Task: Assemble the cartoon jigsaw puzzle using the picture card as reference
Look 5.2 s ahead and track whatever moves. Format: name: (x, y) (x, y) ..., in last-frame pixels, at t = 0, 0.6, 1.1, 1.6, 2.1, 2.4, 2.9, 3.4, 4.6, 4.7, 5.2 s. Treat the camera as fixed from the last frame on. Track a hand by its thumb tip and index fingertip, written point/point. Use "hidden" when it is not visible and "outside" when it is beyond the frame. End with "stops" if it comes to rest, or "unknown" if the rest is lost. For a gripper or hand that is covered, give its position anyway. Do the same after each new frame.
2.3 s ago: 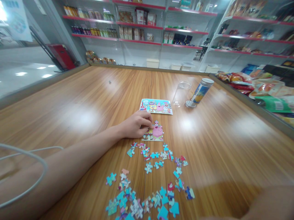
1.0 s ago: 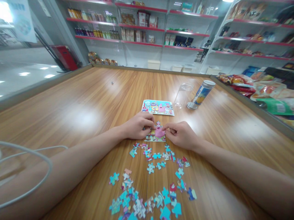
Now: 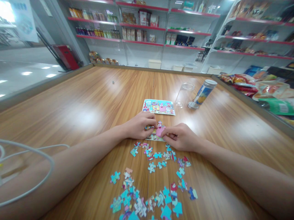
left hand: (154, 129)/(157, 130) (155, 129)/(157, 130) (155, 129)/(157, 130) (155, 129)/(158, 130) (154, 129)/(158, 130) (155, 129)/(157, 130) (154, 129)/(157, 130) (149, 116)/(152, 117) (150, 124)/(155, 127) stops
right hand: (166, 137)/(162, 138) (167, 138)/(162, 139) (167, 137)/(161, 136) (167, 137)/(161, 137) (167, 137)/(160, 137) (166, 138)/(162, 138) (165, 138)/(164, 139) (165, 137)/(164, 137) (166, 131)/(166, 133) (166, 131)/(166, 133) (165, 134)/(165, 135)

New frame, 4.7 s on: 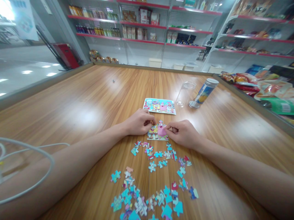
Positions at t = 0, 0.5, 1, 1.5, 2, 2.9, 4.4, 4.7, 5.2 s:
white puzzle piece: (142, 207) (142, 207) (142, 207) (144, 199) (145, 177) (146, 179) (144, 183) stops
right hand: (167, 131)/(166, 132) (166, 133)/(165, 135) (162, 159)/(155, 155) (158, 209)/(154, 196) (156, 175)/(157, 174) (158, 175)/(160, 174) (165, 143)/(170, 146) (167, 143)/(170, 147) (168, 146)/(171, 151)

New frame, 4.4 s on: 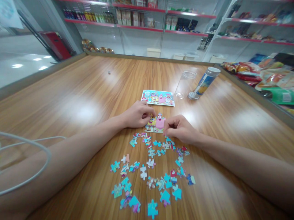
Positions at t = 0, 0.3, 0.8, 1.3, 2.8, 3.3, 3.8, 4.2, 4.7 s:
right hand: (164, 134)/(169, 137) (166, 134)/(169, 138) (167, 137)/(170, 141) (167, 137)/(171, 141) (159, 144)/(151, 142) (158, 147)/(149, 146) (154, 147)/(148, 138) (152, 149)/(147, 139) (152, 149)/(147, 141)

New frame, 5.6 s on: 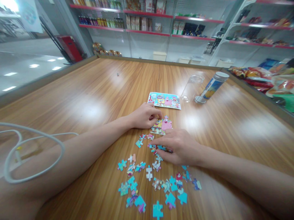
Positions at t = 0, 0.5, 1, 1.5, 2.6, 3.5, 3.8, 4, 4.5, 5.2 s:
turquoise and red puzzle piece: (152, 147) (152, 147) (152, 147) (152, 147) (153, 149) (154, 149) (155, 151) stops
right hand: (159, 150)/(152, 145) (159, 152)/(152, 146) (160, 151)/(153, 146) (158, 152)/(153, 146) (160, 155)/(154, 149) (157, 155)/(159, 150) (158, 157)/(163, 154) (158, 158)/(165, 155) (158, 158)/(160, 148) (158, 159)/(157, 148)

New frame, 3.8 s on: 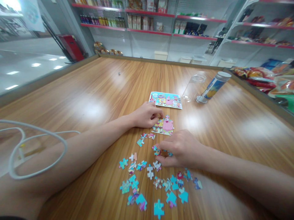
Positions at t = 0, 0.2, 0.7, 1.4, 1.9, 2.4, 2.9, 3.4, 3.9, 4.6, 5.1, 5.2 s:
turquoise and red puzzle piece: (156, 150) (156, 150) (157, 150) (157, 151) (157, 152) (157, 154) (156, 154) (156, 152) (156, 152) (158, 157) (158, 153) (158, 153)
right hand: (159, 157)/(164, 153) (159, 157)/(166, 155) (159, 158)/(161, 148) (159, 158)/(158, 147) (159, 157)/(158, 150) (160, 156)/(160, 152) (159, 154)/(163, 154) (160, 151)/(163, 152) (159, 152)/(163, 152) (165, 158)/(165, 159) (166, 154)/(164, 156) (168, 155)/(162, 155)

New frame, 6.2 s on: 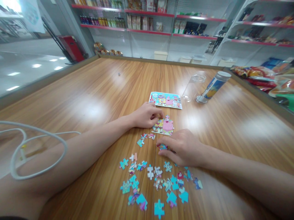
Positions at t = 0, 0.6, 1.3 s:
right hand: (161, 152)/(161, 146) (160, 152)/(164, 148) (159, 155)/(167, 152)

